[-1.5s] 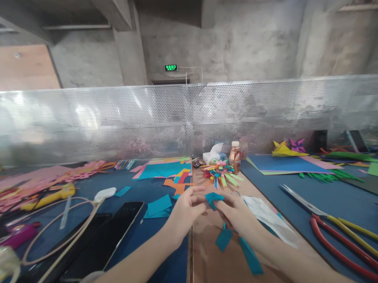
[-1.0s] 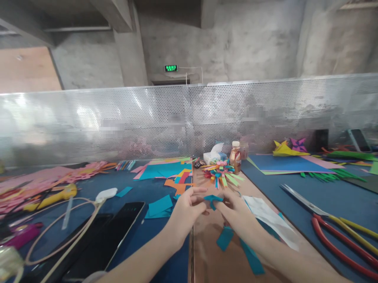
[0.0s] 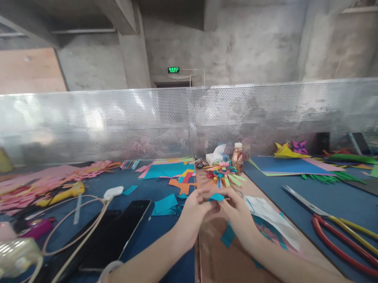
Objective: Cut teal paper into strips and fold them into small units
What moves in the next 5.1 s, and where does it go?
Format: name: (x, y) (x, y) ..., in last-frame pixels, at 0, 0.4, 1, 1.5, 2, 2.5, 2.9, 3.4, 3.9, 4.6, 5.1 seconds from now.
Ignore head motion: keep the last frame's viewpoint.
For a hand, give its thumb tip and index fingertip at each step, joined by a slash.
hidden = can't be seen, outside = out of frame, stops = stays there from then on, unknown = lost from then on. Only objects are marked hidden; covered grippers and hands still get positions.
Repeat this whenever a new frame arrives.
small folded teal paper piece: (216, 197) (210, 192) (213, 194) (216, 197) (216, 195) (216, 192) (218, 194) (220, 196) (217, 197) (216, 198) (216, 200)
left hand: (219, 200)/(210, 189) (212, 194)/(204, 185) (215, 197)/(206, 186) (214, 193)/(217, 193) (213, 194)/(214, 192) (213, 194)/(211, 193) (219, 201)/(218, 194) (219, 199)/(219, 196) (216, 196)/(216, 196) (214, 196)/(213, 198) (215, 199)/(212, 202)

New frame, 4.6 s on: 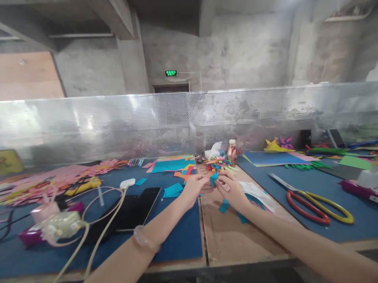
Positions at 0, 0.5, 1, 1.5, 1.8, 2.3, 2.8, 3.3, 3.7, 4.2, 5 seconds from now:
small folded teal paper piece: (214, 179) (214, 181) (212, 181) (211, 180) (212, 180) (213, 183) (214, 184) (215, 186) (218, 187) stops
left hand: (212, 178)/(211, 180) (213, 180)/(211, 182) (212, 176)/(212, 180) (211, 176)/(211, 178) (212, 177)/(213, 180) (216, 182)/(215, 182) (214, 182)/(216, 180) (215, 183)/(215, 178) (216, 184)/(215, 180) (216, 184)/(215, 181) (218, 184)/(218, 184)
right hand: (216, 181)/(214, 181) (218, 183)/(214, 183) (218, 188)/(212, 186) (218, 191)/(209, 185) (220, 182)/(216, 179) stops

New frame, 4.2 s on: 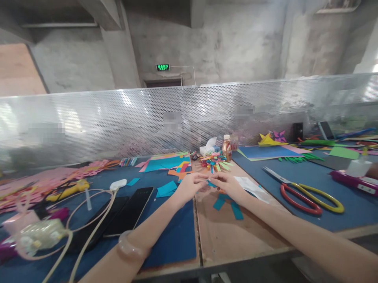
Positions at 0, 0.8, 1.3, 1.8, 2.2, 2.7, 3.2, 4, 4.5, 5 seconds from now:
small folded teal paper piece: (211, 184) (214, 183) (211, 179) (205, 177) (203, 174) (204, 173) (206, 177) (204, 178) stops
left hand: (210, 181)/(210, 178) (213, 181)/(213, 180) (211, 177)/(208, 178) (204, 173)/(203, 174) (203, 172)/(201, 172) (203, 171)/(206, 172) (206, 171)/(210, 175) (205, 172)/(208, 178) (205, 171)/(208, 177) (204, 173)/(205, 179)
right hand: (211, 178)/(209, 182) (213, 178)/(212, 181) (212, 177)/(210, 178) (211, 175)/(206, 173) (210, 174)/(204, 172) (209, 175)/(204, 172) (211, 174)/(207, 174) (213, 183)/(206, 177) stops

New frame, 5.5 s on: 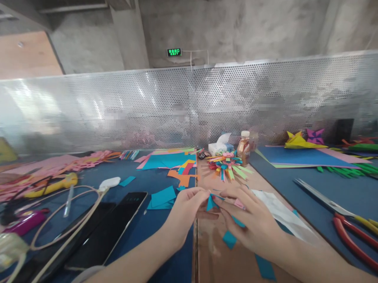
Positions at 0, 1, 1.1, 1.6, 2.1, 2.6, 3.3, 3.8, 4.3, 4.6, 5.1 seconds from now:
small folded teal paper piece: (210, 203) (212, 204) (212, 204) (211, 204) (211, 204) (211, 204) (215, 204) (216, 211) (223, 210) (225, 211) (218, 197)
small scissors with pink and blue handles: (232, 201) (232, 200) (232, 201) (231, 201) (231, 202) (230, 201) (243, 190) stops
left hand: (212, 190)/(212, 204) (216, 193)/(219, 200) (215, 194)/(219, 200) (215, 194)/(218, 201) (215, 193)/(217, 202) (215, 194)/(219, 202) (215, 197)/(219, 209) (218, 196)/(214, 207) (218, 202)/(217, 212) (219, 213)/(219, 217) (216, 201)/(212, 207)
right hand: (226, 211)/(213, 200) (226, 209)/(213, 200) (225, 209)/(213, 199) (227, 210)/(213, 200) (227, 210)/(213, 200) (227, 209)/(214, 199) (218, 201)/(217, 212) (219, 208)/(220, 220) (223, 204)/(226, 214) (221, 206)/(227, 216) (225, 206)/(220, 200)

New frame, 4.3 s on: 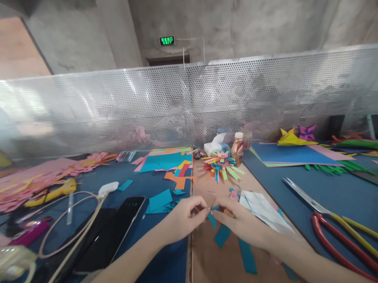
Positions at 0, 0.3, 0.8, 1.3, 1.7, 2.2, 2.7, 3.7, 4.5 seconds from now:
small folded teal paper piece: (213, 216) (215, 217) (209, 204) (205, 208) (206, 208) (207, 210) stops
left hand: (209, 209)/(207, 217) (209, 219)/(209, 222) (207, 207)/(203, 213) (206, 216)/(207, 217) (208, 217)/(211, 217) (211, 218)/(215, 220) (212, 218)/(216, 224) (212, 214)/(214, 220) (211, 215)/(217, 219)
right hand: (213, 210)/(216, 220) (212, 212)/(216, 221) (215, 212)/(210, 207) (216, 209)/(209, 212) (212, 206)/(211, 208) (210, 206)/(211, 208) (211, 208)/(210, 209) (210, 206)/(210, 211) (211, 203)/(216, 217)

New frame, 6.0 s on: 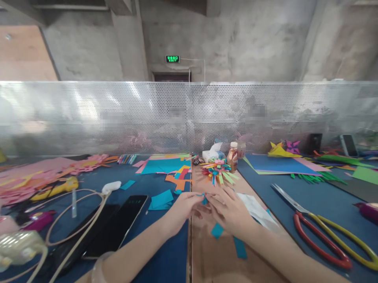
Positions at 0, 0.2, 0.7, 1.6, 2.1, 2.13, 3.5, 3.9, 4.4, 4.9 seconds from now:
small folded teal paper piece: (205, 199) (205, 200) (203, 196) (205, 199) (207, 199) (206, 199) (206, 203) (207, 207) (207, 199) (209, 200)
left hand: (206, 196)/(213, 200) (205, 196)/(211, 200) (209, 200)/(213, 204) (210, 202)/(209, 202) (210, 203)/(209, 203) (210, 202)/(208, 202) (208, 209)/(208, 204) (208, 211)/(208, 206) (206, 205)/(207, 202) (210, 203)/(207, 205)
right hand: (213, 204)/(205, 197) (213, 207)/(205, 198) (211, 198)/(207, 199) (210, 198)/(209, 202) (211, 198)/(207, 203) (211, 198)/(207, 203) (214, 202)/(205, 200) (215, 205)/(209, 205) stops

